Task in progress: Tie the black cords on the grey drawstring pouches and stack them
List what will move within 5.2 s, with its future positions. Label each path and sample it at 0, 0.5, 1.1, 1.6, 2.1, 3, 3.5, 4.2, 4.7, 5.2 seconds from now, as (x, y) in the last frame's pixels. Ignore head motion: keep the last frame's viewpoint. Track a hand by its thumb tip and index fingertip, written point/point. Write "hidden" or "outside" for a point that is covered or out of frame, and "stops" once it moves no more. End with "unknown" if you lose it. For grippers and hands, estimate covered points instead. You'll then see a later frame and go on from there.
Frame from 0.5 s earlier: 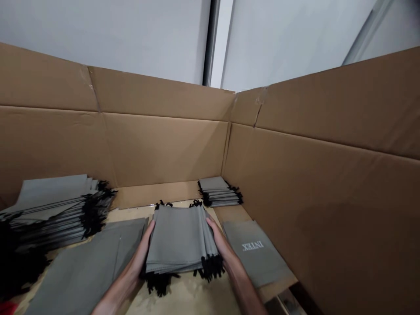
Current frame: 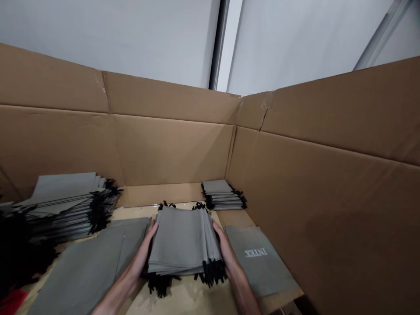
large stack of grey drawstring pouches: (184, 242) (185, 240) (186, 242) (201, 207) stops
left hand: (153, 225)/(157, 218) (158, 222)/(168, 224) (150, 228)/(154, 229) (184, 167)/(184, 173) unknown
right hand: (214, 222)/(209, 217) (213, 219)/(211, 214) (217, 225)/(213, 221) (227, 220)/(225, 211) (231, 195)/(224, 192) (232, 200)/(226, 194) stops

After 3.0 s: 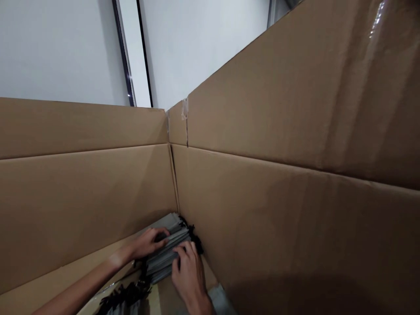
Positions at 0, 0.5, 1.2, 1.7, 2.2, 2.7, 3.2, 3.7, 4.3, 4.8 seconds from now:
left hand: (170, 240)/(171, 238) (170, 244)/(174, 234) (164, 240)/(169, 238) (167, 245)/(169, 236) (160, 247)/(169, 242) (162, 246)/(171, 240) (165, 246)/(169, 240) (161, 247)/(171, 242) (169, 254)/(174, 245) (169, 254)/(174, 244)
right hand: (180, 260)/(171, 253) (179, 263)/(171, 253) (179, 263)/(171, 253) (179, 263)/(170, 255) (180, 263)/(171, 254) (180, 263)/(170, 253) (180, 262)/(171, 254) (191, 255)/(179, 257) (191, 255)/(180, 254) (192, 254)/(181, 247)

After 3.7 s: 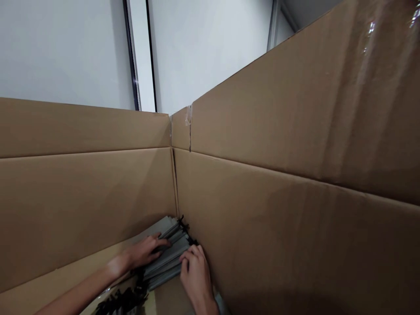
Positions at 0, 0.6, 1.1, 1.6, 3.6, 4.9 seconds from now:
left hand: (159, 252)/(169, 247) (167, 259)/(172, 250) (167, 259)/(173, 250) (167, 258)/(173, 244) (164, 261)/(169, 254) (146, 262)/(159, 253)
right hand: (189, 261)/(177, 263) (190, 261)/(178, 260) (190, 260)/(179, 253) (190, 260)/(179, 256) (190, 263)/(178, 259) (188, 263)/(177, 256)

